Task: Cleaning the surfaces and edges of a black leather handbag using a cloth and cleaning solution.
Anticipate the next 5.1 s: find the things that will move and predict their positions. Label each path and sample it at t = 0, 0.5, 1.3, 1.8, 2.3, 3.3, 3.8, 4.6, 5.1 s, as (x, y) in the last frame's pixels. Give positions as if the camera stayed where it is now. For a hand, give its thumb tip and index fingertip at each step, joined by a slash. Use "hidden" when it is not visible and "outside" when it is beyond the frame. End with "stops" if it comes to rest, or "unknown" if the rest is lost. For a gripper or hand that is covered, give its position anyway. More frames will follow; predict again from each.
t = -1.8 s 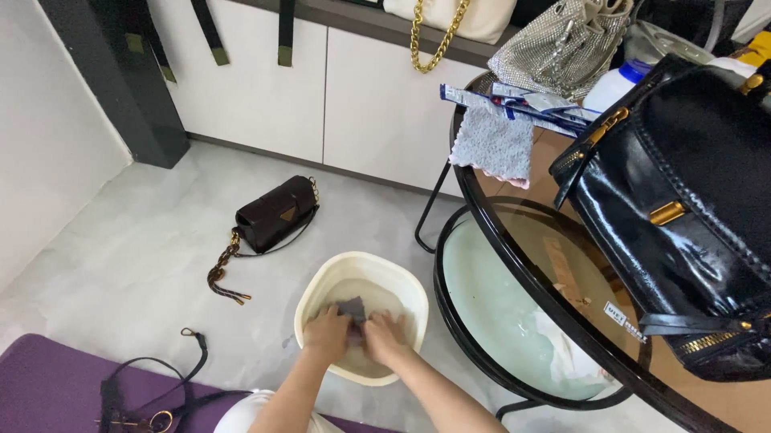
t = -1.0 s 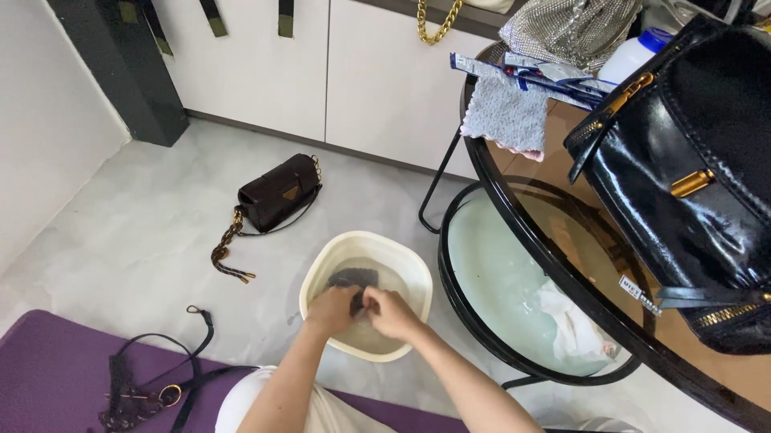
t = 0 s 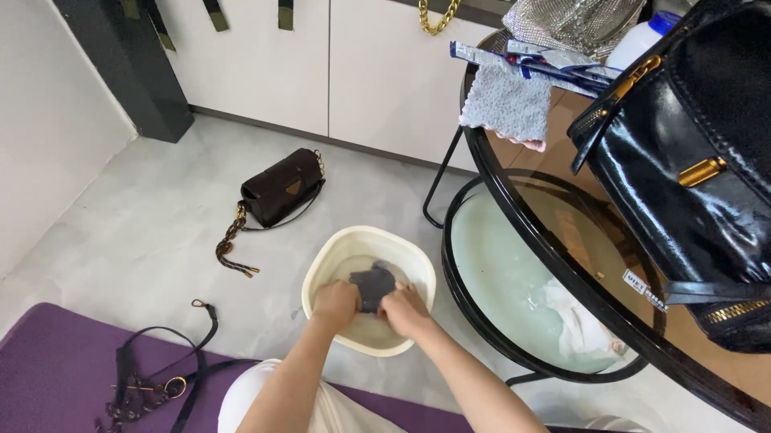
small grey and pink cleaning cloth: (372, 287) (375, 282) (373, 286) (369, 279) (384, 293) (372, 281) (396, 294) (375, 282) (400, 297)
left hand: (350, 306)/(352, 307) (365, 299)/(363, 296) (359, 300)/(358, 272) (370, 283)/(363, 275) (356, 302)/(380, 275) (362, 277)/(357, 284) (381, 288)/(379, 276) (368, 278)/(367, 286) (380, 287)/(389, 269)
right hand: (382, 314)/(381, 316) (371, 297)/(373, 291) (383, 292)/(385, 268) (370, 298)/(375, 268) (378, 296)/(378, 300) (378, 289)/(380, 283) (387, 292)/(394, 301) (383, 288)/(385, 287) (389, 281)/(383, 287)

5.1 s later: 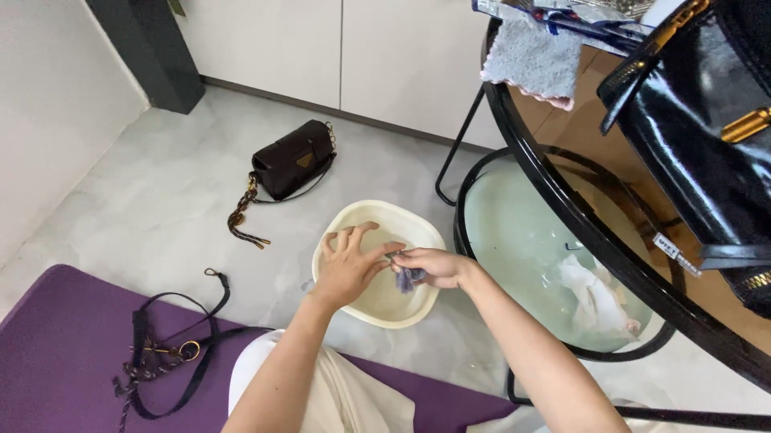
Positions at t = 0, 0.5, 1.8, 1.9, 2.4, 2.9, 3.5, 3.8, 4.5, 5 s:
small grey and pink cleaning cloth: (406, 273) (401, 277) (398, 266) (401, 266) (400, 277) (376, 252) (375, 247) (392, 248) (383, 243) (385, 246)
left hand: (385, 262)/(395, 244) (387, 258)/(378, 264) (376, 252)/(380, 250) (376, 250)/(387, 237) (381, 252)/(388, 253) (373, 243)/(375, 246) (366, 242)/(372, 255) (389, 263)/(378, 238) (367, 245)/(378, 255) (370, 250)/(375, 256)
right hand: (394, 257)/(389, 264) (387, 270)/(396, 279) (391, 262)/(400, 275) (390, 256)/(399, 275) (390, 256)/(403, 275) (391, 260)/(389, 261) (384, 252)/(383, 253) (393, 231)/(389, 247) (374, 237)/(368, 232) (380, 243)/(390, 254)

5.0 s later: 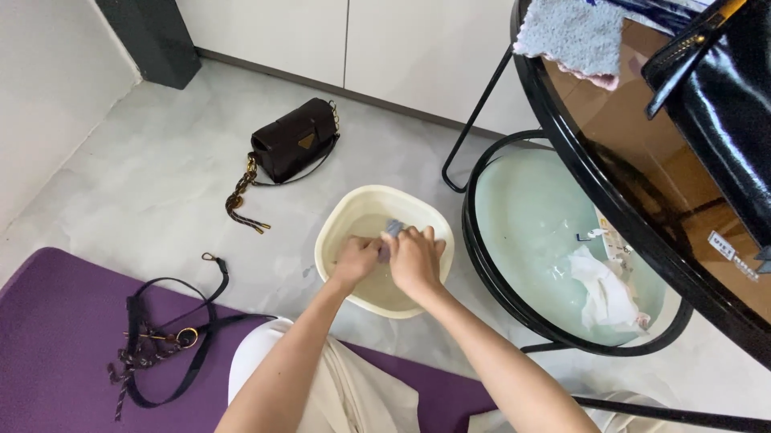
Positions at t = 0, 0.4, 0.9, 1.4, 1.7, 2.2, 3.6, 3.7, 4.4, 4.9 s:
small grey and pink cleaning cloth: (389, 238) (408, 241) (397, 231) (393, 238) (407, 234) (400, 241) (412, 238) (415, 235) (406, 242) (402, 251)
left hand: (374, 242)/(379, 248) (400, 251)/(392, 238) (380, 231)/(385, 246) (383, 243)/(389, 258) (389, 243)/(380, 237) (403, 245)/(387, 246) (373, 261)/(374, 260) (365, 281)/(379, 259) (405, 242)/(390, 246) (396, 241)/(389, 243)
right hand: (385, 236)/(394, 247) (410, 229)/(407, 244) (389, 230)/(385, 242) (386, 239)/(396, 251) (410, 227)/(405, 247) (398, 238)/(403, 249) (410, 237)/(418, 249) (413, 234)/(421, 246) (400, 230)/(406, 248) (405, 214)/(393, 246)

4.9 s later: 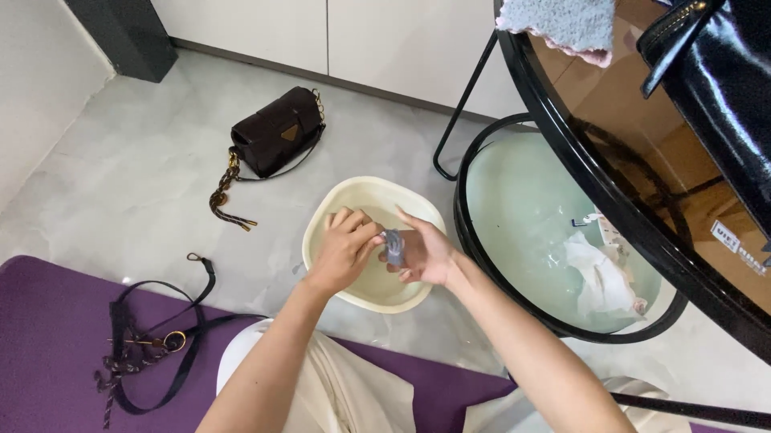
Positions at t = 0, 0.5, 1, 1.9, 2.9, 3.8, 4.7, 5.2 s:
small grey and pink cleaning cloth: (394, 248) (389, 241) (376, 225) (409, 271) (365, 242) (382, 234) (380, 244) (366, 238)
left hand: (387, 237)/(379, 240) (378, 231)/(372, 236) (366, 221)/(375, 233) (406, 273)/(401, 258) (356, 232)/(363, 250) (368, 229)/(376, 212) (371, 229)/(374, 254) (355, 232)/(368, 251)
right hand: (396, 209)/(385, 243) (381, 243)/(386, 249) (381, 230)/(386, 235) (412, 266)/(406, 275) (388, 238)/(384, 237) (379, 218)/(402, 245) (399, 247)/(400, 250) (391, 238)/(389, 244)

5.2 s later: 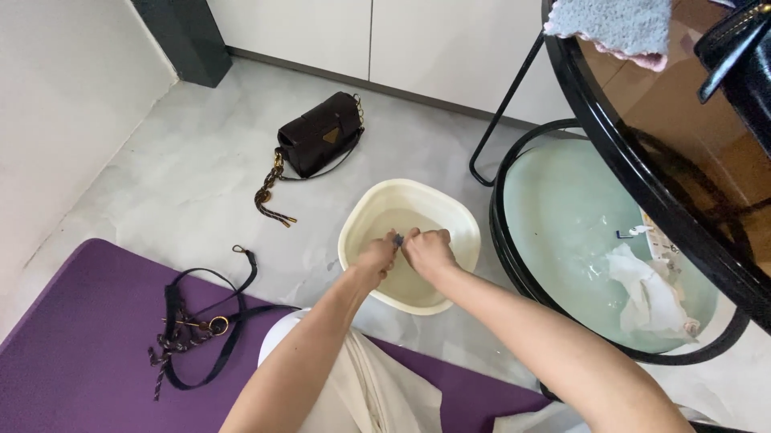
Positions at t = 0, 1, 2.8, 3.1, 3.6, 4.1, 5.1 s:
small grey and pink cleaning cloth: (399, 241) (434, 240) (428, 243) (427, 236) (422, 232) (429, 232) (423, 267)
left hand: (388, 234)/(400, 253) (420, 240)/(432, 218) (396, 248)/(398, 241) (420, 232)/(408, 230) (391, 223)/(393, 214) (406, 248)/(412, 232) (428, 217)/(420, 210)
right hand: (423, 242)/(421, 247) (429, 228)/(440, 249) (430, 244)/(434, 243) (413, 246)/(417, 228) (433, 226)/(431, 225) (465, 203)/(468, 205) (453, 257)/(445, 255)

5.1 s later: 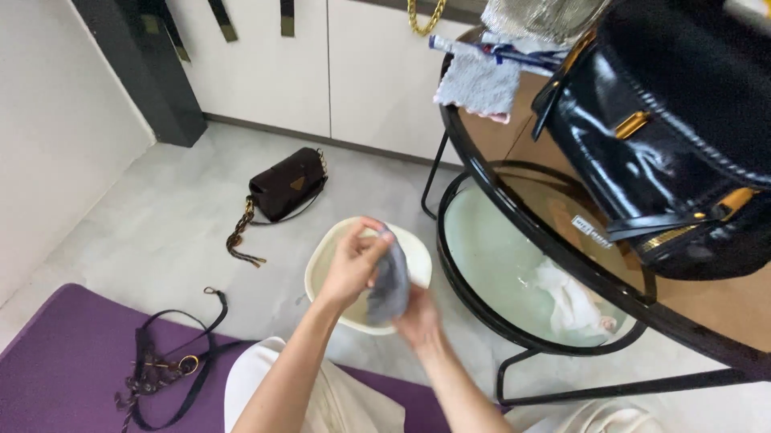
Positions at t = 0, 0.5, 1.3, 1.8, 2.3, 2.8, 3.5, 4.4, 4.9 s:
small grey and pink cleaning cloth: (389, 280) (397, 275) (409, 236) (407, 234) (420, 246) (400, 242) (411, 292) (468, 141) (747, 92)
left hand: (388, 235)/(381, 230) (380, 224)/(381, 219) (370, 255)/(387, 212) (416, 248)/(416, 245) (335, 219)/(374, 187) (424, 273)/(424, 242) (396, 226)/(395, 237) (426, 48)/(487, 77) outside/(759, 58)
right hand: (417, 273)/(410, 271) (421, 271)/(406, 274) (399, 241)/(389, 236) (399, 226)/(384, 227) (427, 205)/(404, 216) (415, 210)/(394, 217) (387, 265)/(382, 236) (504, 207)/(480, 92) outside/(733, 51)

